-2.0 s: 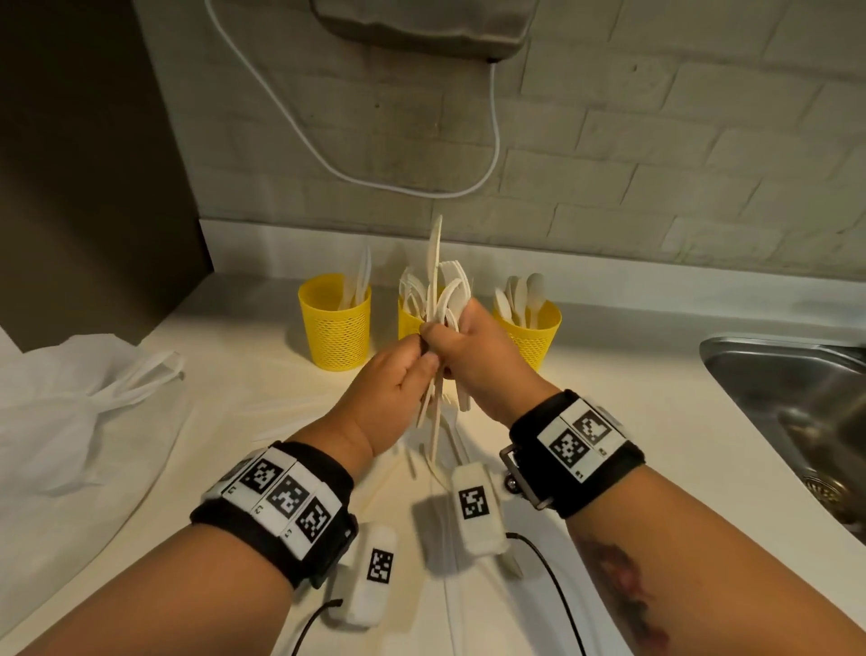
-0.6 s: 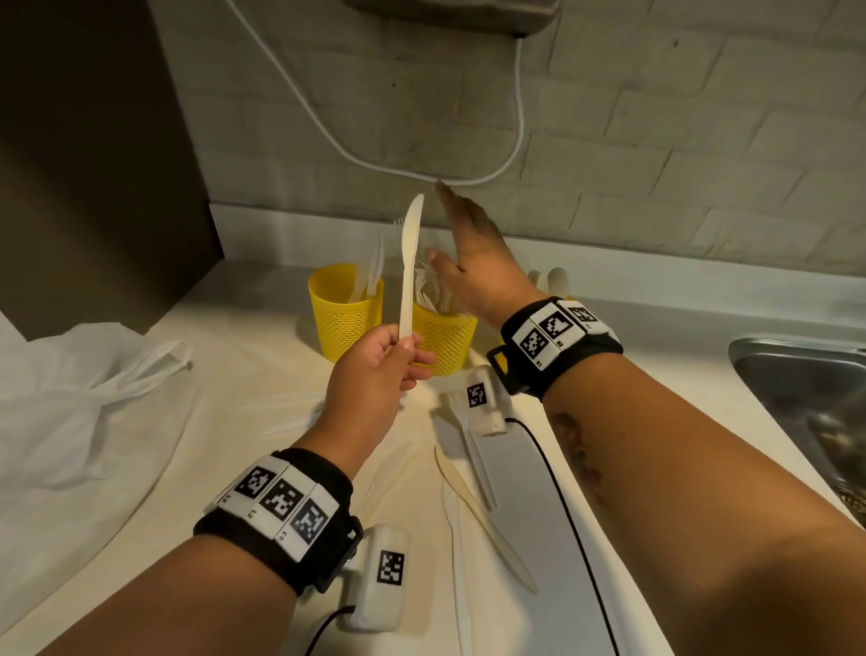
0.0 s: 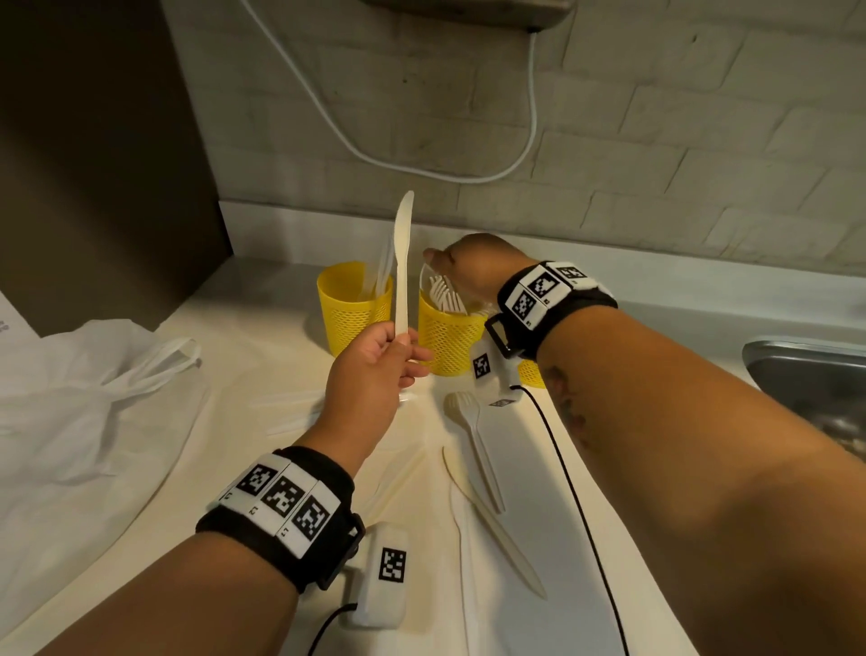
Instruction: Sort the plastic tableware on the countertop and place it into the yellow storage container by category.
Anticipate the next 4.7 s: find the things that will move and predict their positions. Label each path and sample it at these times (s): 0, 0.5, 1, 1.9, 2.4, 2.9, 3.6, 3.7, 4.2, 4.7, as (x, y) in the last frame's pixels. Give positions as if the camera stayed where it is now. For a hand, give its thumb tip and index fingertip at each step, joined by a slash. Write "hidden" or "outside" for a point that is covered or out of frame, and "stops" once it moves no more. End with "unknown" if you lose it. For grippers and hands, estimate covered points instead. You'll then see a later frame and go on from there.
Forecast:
cream plastic knife: (402, 281) (423, 244) hidden hidden hidden hidden hidden hidden hidden hidden
bunch of plastic knives and forks: (457, 494) (457, 494) (457, 494) (457, 494) (464, 472) (467, 459) (407, 468) (401, 455) (424, 427) (433, 409)
left hand: (401, 335)/(419, 337) (433, 324)/(442, 315) unknown
right hand: (429, 243)/(462, 286) (414, 226)/(410, 224) unknown

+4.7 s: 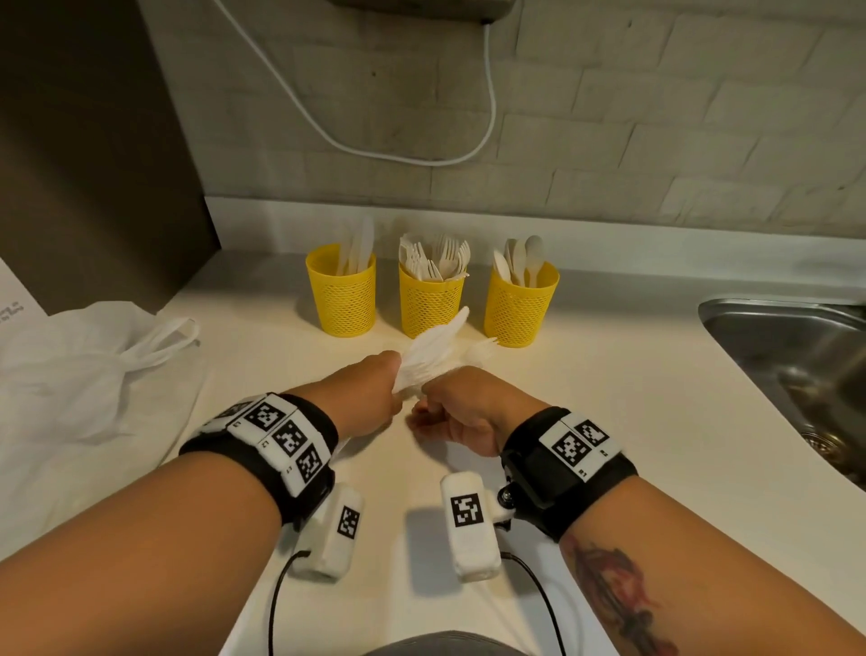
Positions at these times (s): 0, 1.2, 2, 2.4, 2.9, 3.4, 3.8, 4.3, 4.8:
bunch of plastic knives and forks: (417, 365) (373, 272) (329, 209) (363, 218) (441, 229) (460, 244) (435, 272) (423, 263) (415, 256)
left hand: (401, 394)/(396, 381) (399, 260)/(397, 260) (367, 222)/(351, 208) (404, 280)/(403, 266) (429, 364)/(432, 340) (420, 298)/(438, 293) (453, 312)/(459, 318) (440, 291)/(445, 290) (435, 280)/(442, 278)
right hand: (432, 409)/(407, 395) (412, 286)/(422, 284) (405, 271)/(335, 299) (412, 224)/(360, 264) (405, 241)/(409, 240) (429, 254)/(423, 259) (405, 279)/(396, 305) (454, 253)/(436, 251) (481, 223)/(475, 227)

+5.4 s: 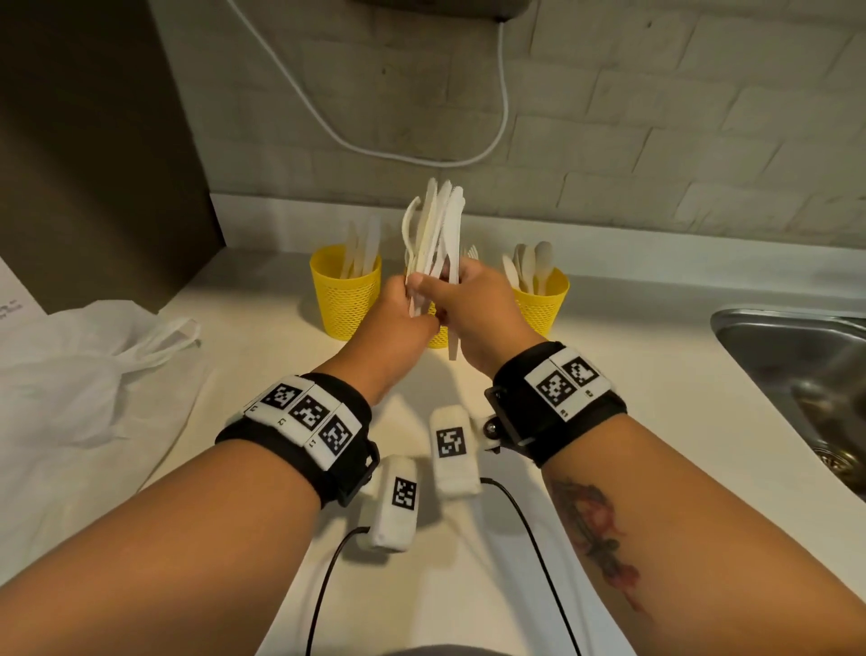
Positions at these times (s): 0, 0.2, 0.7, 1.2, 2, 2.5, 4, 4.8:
bunch of plastic knives and forks: (430, 257) (415, 260) (387, 260) (300, 274) (363, 252) (427, 267) (434, 264) (343, 272)
bunch of white plastic knives: (453, 264) (448, 267) (451, 266) (415, 153) (341, 234) stops
small bunch of cream and white knives: hidden hidden hidden hidden hidden (441, 253) (453, 275) (433, 223)
left hand: (437, 307)/(433, 276) (424, 272)/(436, 273) (410, 283)/(424, 282) (334, 297)/(341, 290) (371, 305)/(385, 296) (428, 300)/(442, 310) (419, 290)/(437, 285) (365, 300)/(381, 309)
right hand: (411, 280)/(418, 281) (425, 281)/(421, 282) (441, 275)/(427, 274) (391, 188)/(391, 167) (347, 265)/(376, 270) (434, 290)/(439, 286) (446, 258)/(434, 253) (428, 204)/(417, 203)

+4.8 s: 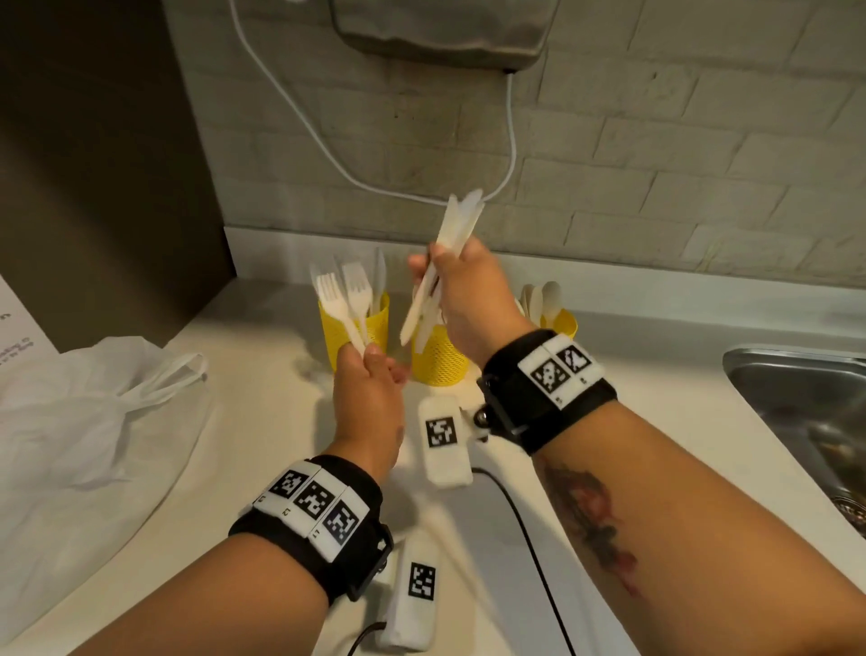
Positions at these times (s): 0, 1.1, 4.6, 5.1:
bunch of plastic knives and forks: (350, 314) (409, 284) hidden hidden
small bunch of cream and white knives: (441, 268) (357, 293) hidden hidden
left hand: (371, 342)/(388, 352) (395, 338)/(412, 335) unknown
right hand: (437, 248)/(426, 248) (388, 285)/(410, 287) unknown

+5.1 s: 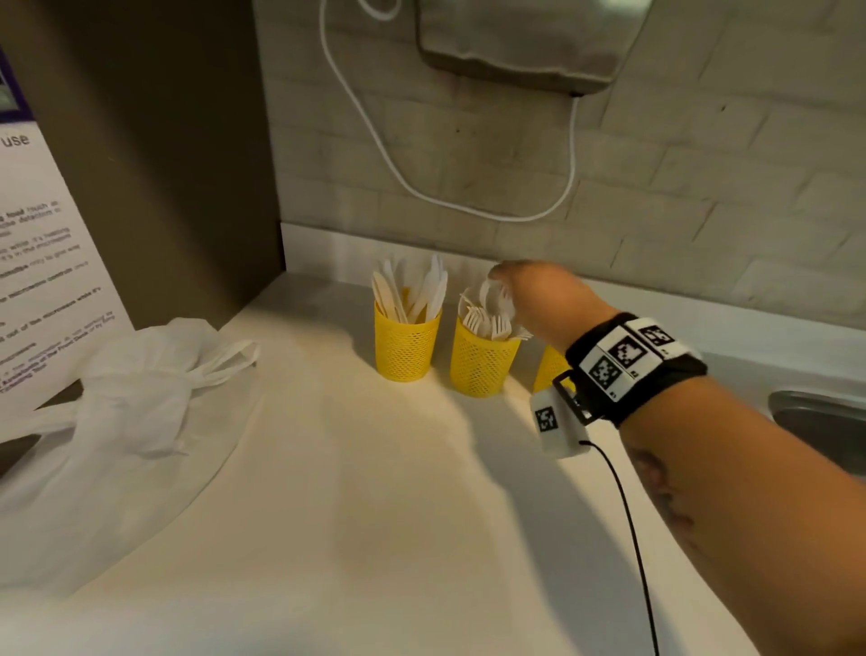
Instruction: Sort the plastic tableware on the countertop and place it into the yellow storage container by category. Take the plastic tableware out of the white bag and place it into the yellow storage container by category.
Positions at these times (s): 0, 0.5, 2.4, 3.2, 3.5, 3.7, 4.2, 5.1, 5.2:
white cloth bag: (129, 440) (129, 440) hidden (490, 446) (479, 465) (478, 465) (476, 454) (476, 460) (469, 483)

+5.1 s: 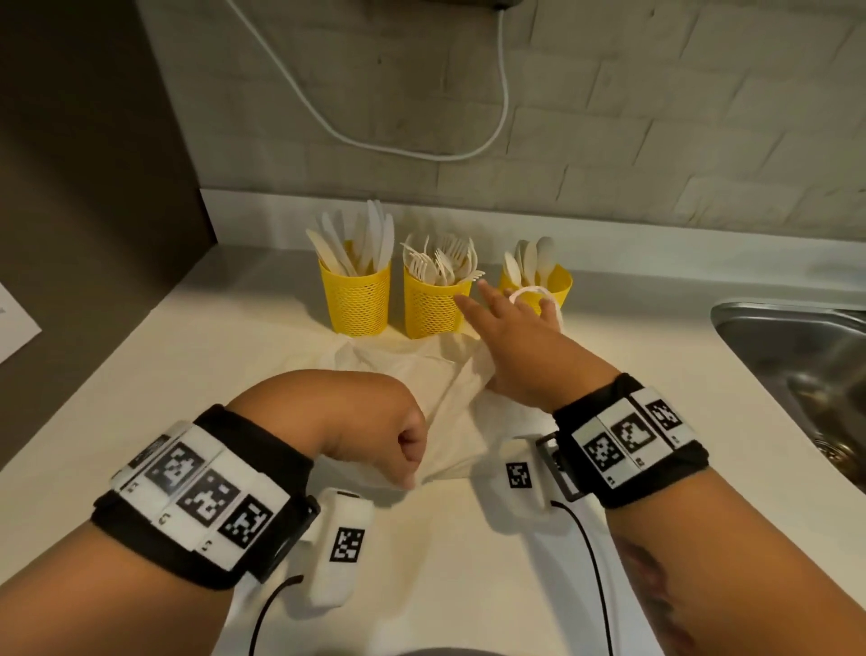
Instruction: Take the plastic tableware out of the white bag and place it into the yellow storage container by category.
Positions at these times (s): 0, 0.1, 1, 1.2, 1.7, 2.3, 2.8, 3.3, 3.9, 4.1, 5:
white cloth bag: (433, 406) (427, 429) (424, 386) (435, 388) (429, 419) (428, 445) (408, 458) (407, 460) (419, 464) (421, 459) (424, 437)
bunch of cream plastic spoons and forks: hidden hidden (424, 408) (424, 408) (424, 408) (424, 408) (424, 408) (424, 408) (399, 426) (391, 420) (422, 393)
left hand: (414, 477)/(403, 475) (444, 434)/(426, 444) (382, 336)/(389, 307) (373, 353)/(394, 326) (398, 400)/(401, 358) (372, 440)/(406, 373) (355, 385)/(388, 370) (336, 463)/(372, 349) (375, 482)/(394, 360) (363, 485)/(373, 353) (330, 393)/(379, 380)
right hand: (485, 375)/(456, 296) (480, 364)/(439, 332) (491, 356)/(489, 348) (527, 389)/(514, 359) (413, 381)/(414, 384) (493, 439)/(463, 380) (415, 391)/(395, 375) (427, 374)/(419, 376) (411, 468)/(406, 397) (413, 451)/(421, 407) (447, 433)/(433, 414)

